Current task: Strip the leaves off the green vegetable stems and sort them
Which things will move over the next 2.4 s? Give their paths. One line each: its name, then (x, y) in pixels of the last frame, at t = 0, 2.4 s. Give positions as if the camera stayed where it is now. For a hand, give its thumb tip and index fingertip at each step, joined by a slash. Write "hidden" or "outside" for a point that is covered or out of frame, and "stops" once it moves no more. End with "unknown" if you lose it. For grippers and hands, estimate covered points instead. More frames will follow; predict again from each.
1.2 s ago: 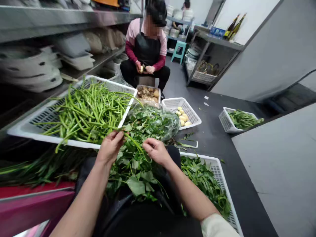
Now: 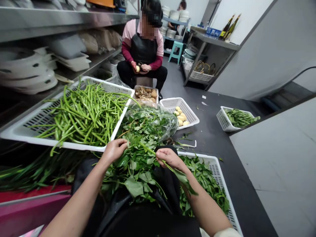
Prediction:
leafy green stem: (160, 160) (137, 152)
left hand: (133, 144)/(133, 145) (145, 151)/(138, 157)
right hand: (154, 154)/(157, 161) (139, 173)/(143, 178)

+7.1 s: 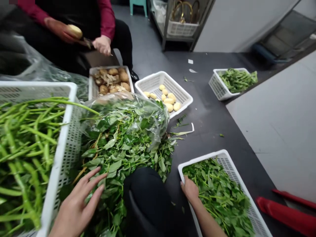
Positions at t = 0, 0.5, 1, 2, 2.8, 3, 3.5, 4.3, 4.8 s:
white basket of green leaves: (222, 196) (207, 173) stops
left hand: (100, 188)/(107, 176) (128, 159)/(130, 156) (117, 185)/(119, 190) outside/(19, 205) outside/(48, 217) outside/(47, 221) outside/(140, 232) (118, 203)/(121, 190) outside/(25, 202)
right hand: (184, 182)/(185, 181) (166, 157)/(166, 160) unknown

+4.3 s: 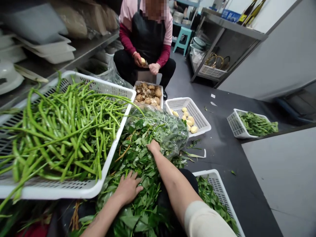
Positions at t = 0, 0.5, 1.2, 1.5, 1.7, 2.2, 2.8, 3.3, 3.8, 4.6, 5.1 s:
leafy green stem: hidden (172, 132) (151, 196) (152, 211) (146, 197) (150, 192) (145, 185) (135, 223) (140, 213) (137, 206) hidden
left hand: (141, 188)/(142, 181) (136, 153)/(139, 149) (154, 183)/(143, 183) (152, 189)/(144, 189) (149, 195)/(144, 191) (156, 186)/(145, 191) (152, 182)/(143, 191) (128, 170)/(126, 181) (130, 174)/(128, 191) (137, 192)/(138, 198) (149, 189)/(149, 164)
right hand: (146, 144)/(147, 143) (167, 144)/(163, 142) (151, 194)/(157, 195) (150, 205)/(148, 204) (153, 187)/(151, 189) (154, 203)/(151, 212) (160, 185)/(163, 190) outside (144, 224)/(150, 224) (221, 228)/(218, 231) (186, 182)/(182, 172)

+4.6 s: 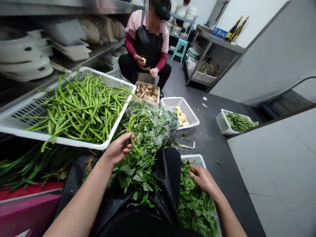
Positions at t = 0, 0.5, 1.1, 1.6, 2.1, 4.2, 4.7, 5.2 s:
clear plastic bag of greens: (155, 124) (155, 124) (155, 115) (154, 113) (154, 113) (150, 111) (152, 112) (154, 113)
bunch of leafy greens: hidden hidden hidden hidden hidden (142, 122) (144, 126) (151, 119)
left hand: (134, 134)/(134, 137) (142, 149)/(143, 135) (154, 125)/(154, 121) (143, 140)/(142, 142) (142, 131)/(142, 130) unknown
right hand: (190, 172)/(188, 176) (168, 142)/(166, 138) (172, 124)/(172, 124) (148, 118)/(148, 119) (141, 133)/(141, 132) (160, 121)/(156, 116) (155, 125)/(154, 117) (165, 118)/(165, 115)

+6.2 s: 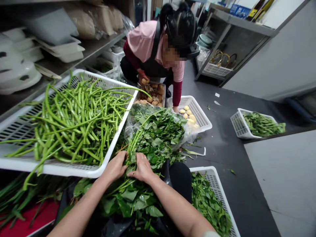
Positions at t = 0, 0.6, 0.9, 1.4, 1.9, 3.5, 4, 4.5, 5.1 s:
left hand: (125, 165)/(128, 158) (123, 168)/(126, 158) (136, 163)/(133, 157) (134, 173)/(134, 157) (137, 170)/(136, 162) unknown
right hand: (128, 174)/(132, 157) (129, 174)/(132, 155) (138, 171)/(137, 156) (139, 169)/(142, 162) (139, 165)/(145, 159) (131, 166)/(134, 162) (124, 190)/(126, 185) (164, 167)/(167, 168) (185, 158)/(187, 159)

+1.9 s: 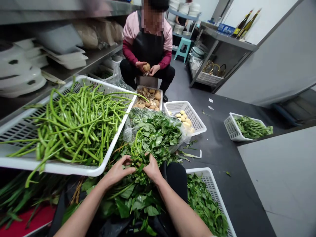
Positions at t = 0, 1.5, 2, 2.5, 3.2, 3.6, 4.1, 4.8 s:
white basket of green leaves: (205, 201) (205, 201) (205, 201) (205, 201) (205, 201) (204, 205) (202, 210) (204, 204)
bunch of leafy greens: (148, 146) (140, 145) stops
right hand: (137, 163)/(142, 157) (129, 164)/(132, 161) (123, 187)/(124, 182) (160, 166)/(163, 166) (180, 157)/(182, 158) unknown

